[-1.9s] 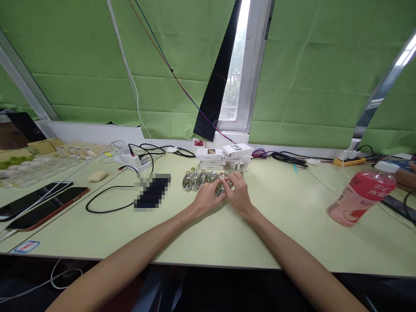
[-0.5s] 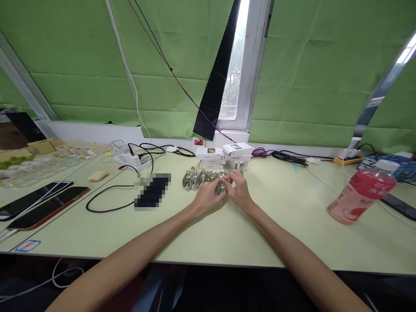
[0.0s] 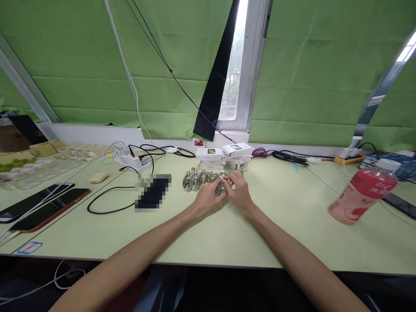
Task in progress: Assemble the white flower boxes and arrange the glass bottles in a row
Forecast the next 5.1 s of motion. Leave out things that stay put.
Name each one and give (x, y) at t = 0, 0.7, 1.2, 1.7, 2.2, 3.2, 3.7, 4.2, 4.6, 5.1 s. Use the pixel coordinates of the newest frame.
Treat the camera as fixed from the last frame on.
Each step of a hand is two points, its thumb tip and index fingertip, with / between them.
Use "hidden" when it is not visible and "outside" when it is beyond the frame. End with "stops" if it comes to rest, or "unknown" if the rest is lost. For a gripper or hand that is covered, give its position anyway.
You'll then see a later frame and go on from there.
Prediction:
left hand: (225, 191)/(226, 186) (225, 190)/(225, 188) (226, 190)/(226, 187) (225, 191)/(225, 187) (225, 191)/(225, 188) (226, 190)/(225, 188) (226, 190)/(227, 185) (230, 191)/(227, 186) (232, 194)/(231, 180) (234, 197)/(229, 182)
right hand: (224, 179)/(223, 183) (225, 180)/(221, 178) (225, 179)/(224, 183) (223, 179)/(225, 182) (222, 180)/(223, 174) (222, 179)/(224, 181) (224, 178)/(223, 174) (226, 178)/(223, 178) stops

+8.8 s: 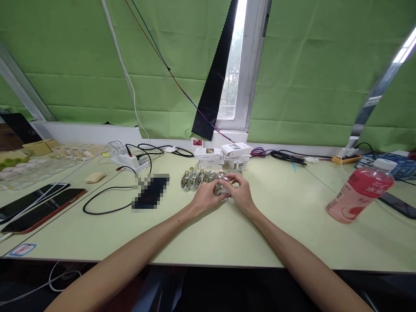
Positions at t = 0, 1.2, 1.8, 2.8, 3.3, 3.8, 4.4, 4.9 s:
right hand: (222, 180)/(224, 178) (221, 180)/(225, 180) (224, 179)/(222, 179) (221, 179)/(224, 181) (221, 180)/(224, 180) (235, 172)/(232, 174) (236, 179)/(231, 174) (235, 182)/(226, 173)

